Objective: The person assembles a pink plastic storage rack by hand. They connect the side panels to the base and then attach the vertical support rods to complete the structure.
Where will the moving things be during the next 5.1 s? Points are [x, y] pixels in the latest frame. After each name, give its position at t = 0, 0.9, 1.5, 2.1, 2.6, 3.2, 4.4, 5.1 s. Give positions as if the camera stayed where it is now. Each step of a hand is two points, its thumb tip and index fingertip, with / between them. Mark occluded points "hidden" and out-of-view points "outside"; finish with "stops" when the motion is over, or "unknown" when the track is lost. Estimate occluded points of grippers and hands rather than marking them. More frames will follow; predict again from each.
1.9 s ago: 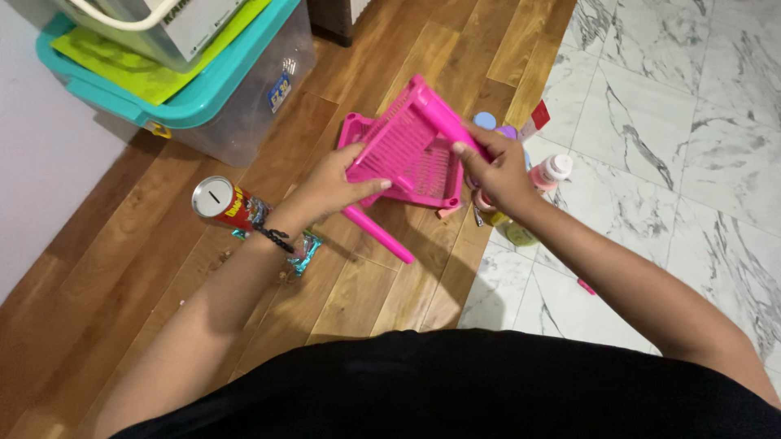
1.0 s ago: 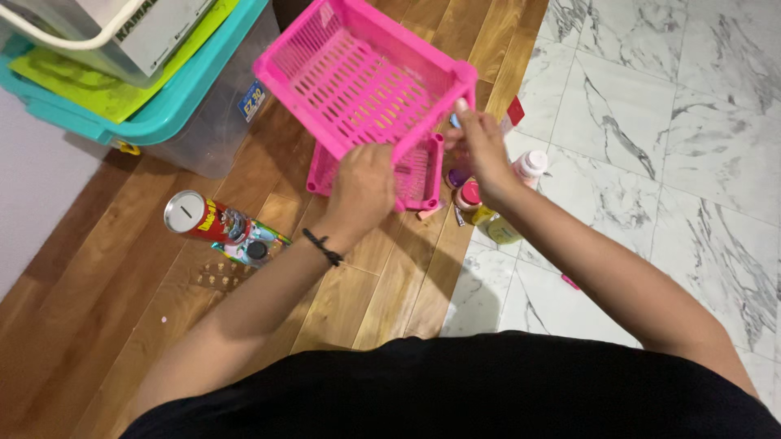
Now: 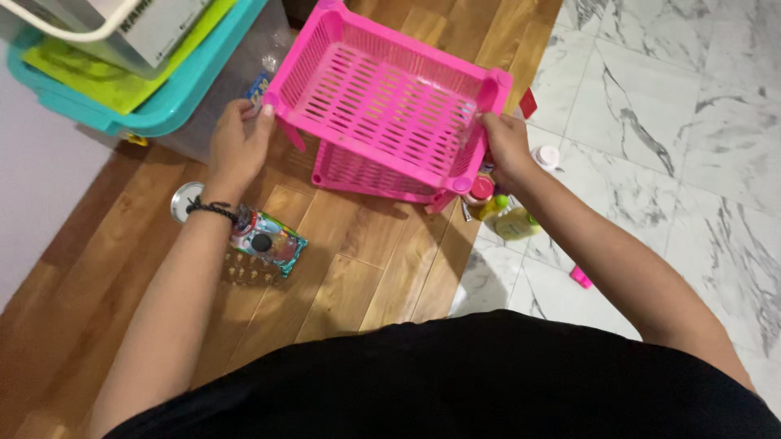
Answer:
pink basket tray with support rods: [386, 102] [379, 84] [382, 87] [377, 105] [391, 116] [387, 120] [362, 120] [360, 114]
pink slotted base tray: [384, 165] [384, 165] [384, 165] [384, 165] [384, 165] [377, 153] [369, 143] [375, 127]
left hand: [272, 111]/[250, 101] [299, 107]/[291, 111] [303, 115]/[298, 120] [299, 119]/[295, 122] [306, 128]/[301, 126] [306, 133]/[298, 132] [363, 165]/[316, 154] [337, 150]/[325, 119]
right hand: [481, 115]/[477, 126] [465, 207]/[475, 185] [449, 206]/[458, 196] [447, 188]/[451, 177] [444, 199]/[444, 190] [439, 200]/[440, 191] [450, 192]/[449, 182] [440, 208]/[444, 188]

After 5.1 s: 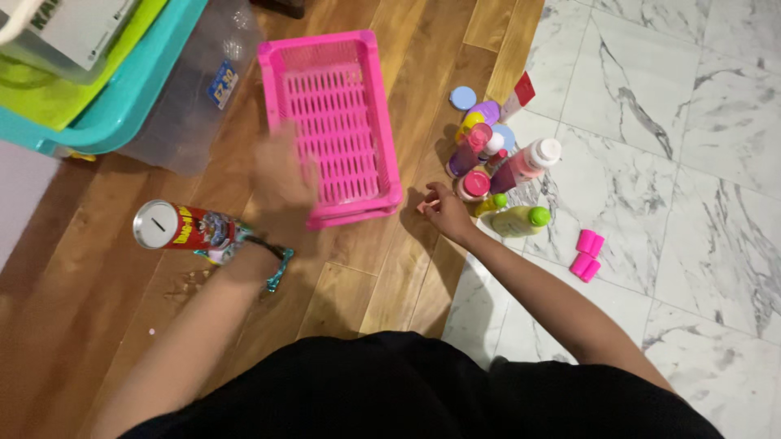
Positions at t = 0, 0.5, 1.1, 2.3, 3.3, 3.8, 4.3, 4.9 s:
pink basket tray with support rods: [330, 124] [330, 122] [334, 120] [336, 127] [325, 129] [318, 109] [315, 100] [318, 88]
pink slotted base tray: [342, 152] [340, 149] [338, 144] [343, 157] [333, 157] [324, 163] [323, 157] [322, 151]
left hand: [307, 165]/[290, 133] [400, 208]/[376, 193] [405, 204]/[394, 197] [291, 209]/[292, 210] [411, 205]/[401, 203] [403, 194]/[395, 190] [393, 189]/[385, 183] [385, 193]/[379, 187]
right hand: [426, 208]/[429, 186] [413, 224]/[414, 205] [395, 213]/[396, 209] [431, 180]/[440, 161] [426, 207]/[425, 196] [395, 213]/[395, 201] [388, 210]/[389, 196] [379, 211]/[381, 202]

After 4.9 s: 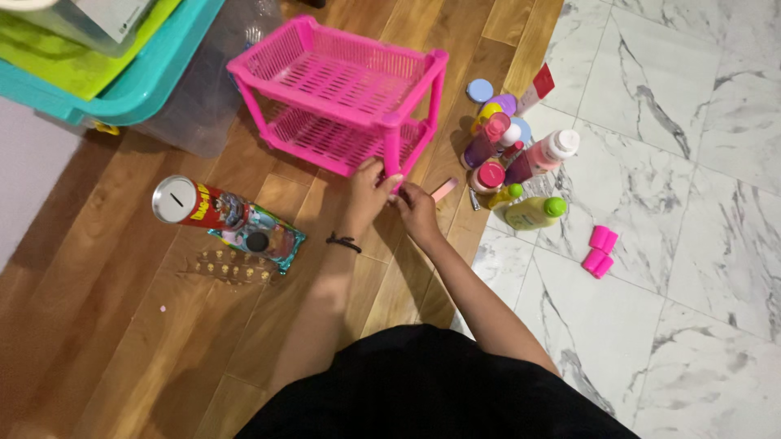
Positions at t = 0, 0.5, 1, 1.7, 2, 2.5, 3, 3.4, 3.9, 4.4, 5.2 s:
pink basket tray with support rods: [339, 73] [351, 91] [327, 108] [342, 94] [344, 92] [348, 95] [352, 98] [352, 108] [363, 114] [363, 114] [353, 107]
pink slotted base tray: [342, 134] [347, 136] [344, 133] [345, 132] [349, 130] [352, 128] [362, 126] [358, 137] [365, 144] [365, 144] [385, 142]
left hand: [400, 179]/[394, 173] [383, 202]/[380, 188] [348, 214]/[341, 213] [393, 192]/[379, 180] [396, 189]/[388, 184] [396, 191]/[389, 186] [363, 201]/[360, 194] [365, 213]/[363, 212] [357, 241]/[343, 243] [370, 242]/[373, 227] [383, 212]/[370, 205]
right hand: [393, 198]/[395, 189] [440, 175]/[450, 156] [413, 163]/[421, 131] [412, 199]/[406, 186] [398, 215]/[394, 202] [394, 203]/[388, 199] [401, 207]/[398, 197] [405, 153]/[401, 153] [464, 238]/[467, 224] [610, 252]/[617, 245] [594, 263]/[611, 265]

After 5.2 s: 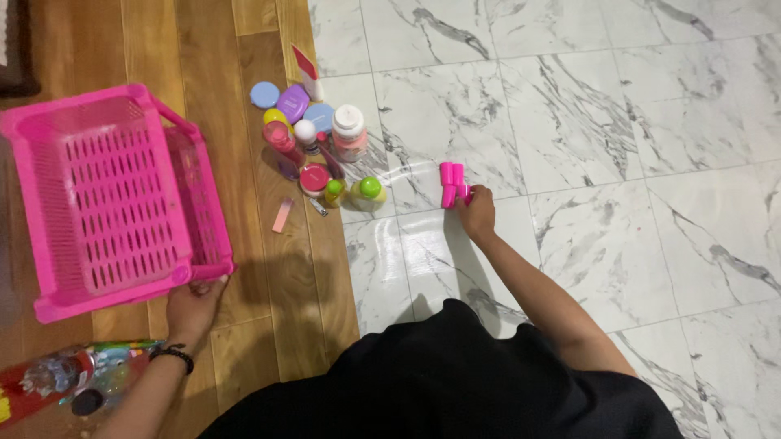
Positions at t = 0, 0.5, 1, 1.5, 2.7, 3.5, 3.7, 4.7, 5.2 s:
pink basket tray with support rods: [100, 201] [65, 183] [7, 227] outside outside outside outside [86, 173] [127, 155]
pink slotted base tray: [183, 205] [158, 200] [134, 245] [152, 262] [144, 262] [153, 249] [152, 255] [182, 252] [189, 227]
short pink plastic foot: [463, 193] [449, 125] [266, 217] [242, 223] [202, 234] [193, 252] [200, 259] [115, 359] [118, 315]
left hand: [227, 275]/[213, 273] [212, 249]/[209, 245] [168, 232]/[157, 227] [141, 217]/[130, 210] [126, 217]/[103, 215] [141, 222]/[125, 220] [152, 228]/[129, 218] [46, 318]/[7, 285] [84, 272]/[53, 253]
right hand: [459, 196]/[473, 190] [443, 135]/[456, 117] [280, 228]/[269, 201] [249, 228]/[244, 216] [212, 225]/[207, 226] [192, 263]/[197, 247] [204, 275]/[205, 256] [259, 162]/[247, 154] [270, 171]/[262, 153]

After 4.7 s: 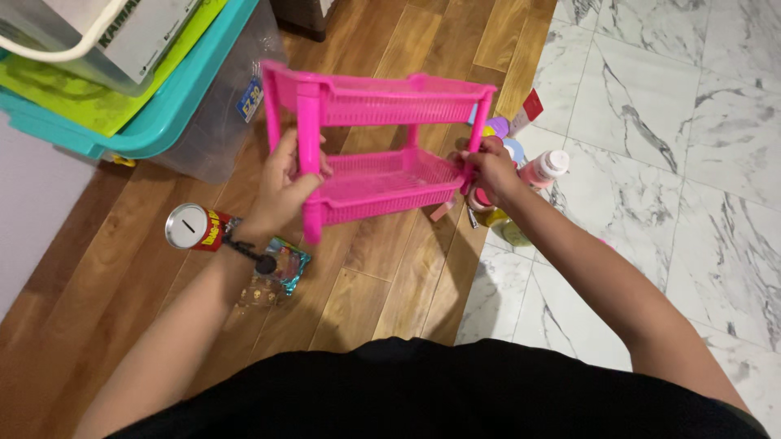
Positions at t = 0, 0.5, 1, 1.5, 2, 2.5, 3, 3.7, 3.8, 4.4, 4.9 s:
pink basket tray with support rods: [378, 100] [395, 103] [387, 118] [380, 118] [378, 113] [365, 100] [373, 107] [370, 104] [369, 101] [369, 94] [381, 88]
pink slotted base tray: [384, 185] [388, 173] [391, 183] [381, 183] [372, 182] [365, 176] [377, 176] [378, 176] [375, 177] [391, 175] [436, 153]
short pink plastic foot: [312, 229] [318, 204] [322, 217] [308, 207] [299, 195] [288, 183] [298, 186] [300, 185] [297, 185] [309, 203] [334, 219]
short pink plastic foot: [609, 253] [609, 253] [609, 253] [609, 253] [609, 253] [602, 255] [597, 256] [612, 229] [620, 211] [491, 164] [457, 178]
left hand: [320, 174]/[321, 140] [326, 162]/[317, 140] [328, 163]/[312, 150] [409, 186]/[399, 159] [427, 193]/[432, 188] [421, 179]/[427, 172] [432, 182]/[439, 174] [436, 177]/[443, 170] [434, 176]/[436, 173] [429, 166]/[432, 152] [423, 156]/[419, 140]
right hand: [466, 154]/[459, 144] [465, 165]/[467, 149] [459, 171]/[460, 159] [449, 171]/[452, 161] [447, 171]/[454, 159] [594, 211]/[598, 203] [592, 259]/[600, 261] [596, 230]/[608, 235] [602, 213]/[614, 215] [485, 173]/[486, 167] [455, 176]/[456, 141]

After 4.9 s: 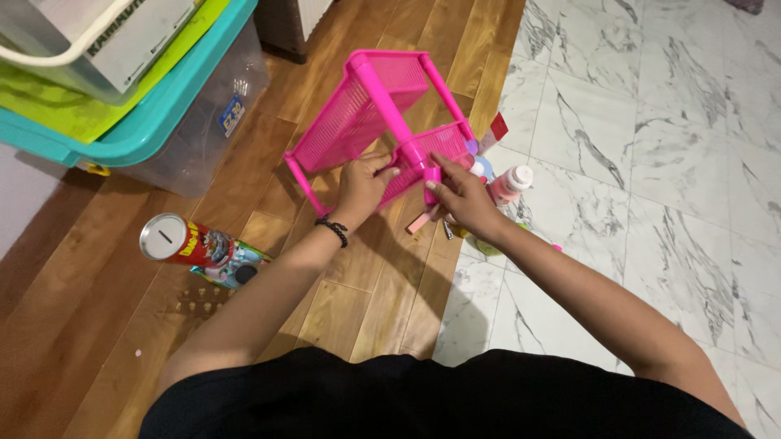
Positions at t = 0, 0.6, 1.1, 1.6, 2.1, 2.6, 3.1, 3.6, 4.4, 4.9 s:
pink basket tray with support rods: [356, 110] [326, 130] [318, 135] [313, 122] [311, 126] [319, 119] [305, 120] stops
pink slotted base tray: [409, 168] [388, 173] [384, 169] stops
short pink plastic foot: [310, 233] [340, 251] [365, 241] [363, 242] [366, 243] [363, 243] [359, 238] [359, 238] hidden hidden
short pink plastic foot: [432, 185] [385, 188] [376, 198] [379, 204] [375, 199] [370, 196] [362, 198] [354, 201] stops
short pink plastic foot: [553, 254] [553, 254] [553, 254] [553, 254] [553, 254] [553, 254] [553, 254] [553, 254] [533, 264] [540, 224]
left hand: [398, 170]/[394, 155] [363, 196]/[361, 185] [355, 207]/[354, 197] [341, 186]/[336, 163] [369, 206]/[354, 171] [364, 193]/[352, 168] [403, 175]/[402, 164] [481, 210]/[483, 201] [473, 210]/[476, 203] [458, 205]/[466, 192]
right hand: [428, 187]/[428, 156] [386, 195]/[385, 175] [377, 203]/[383, 190] [379, 217]/[382, 189] [378, 214]/[376, 187] [373, 220]/[376, 187] [452, 213]/[454, 188] [554, 238]/[555, 226] [530, 270]/[541, 273] [537, 231]/[550, 233]

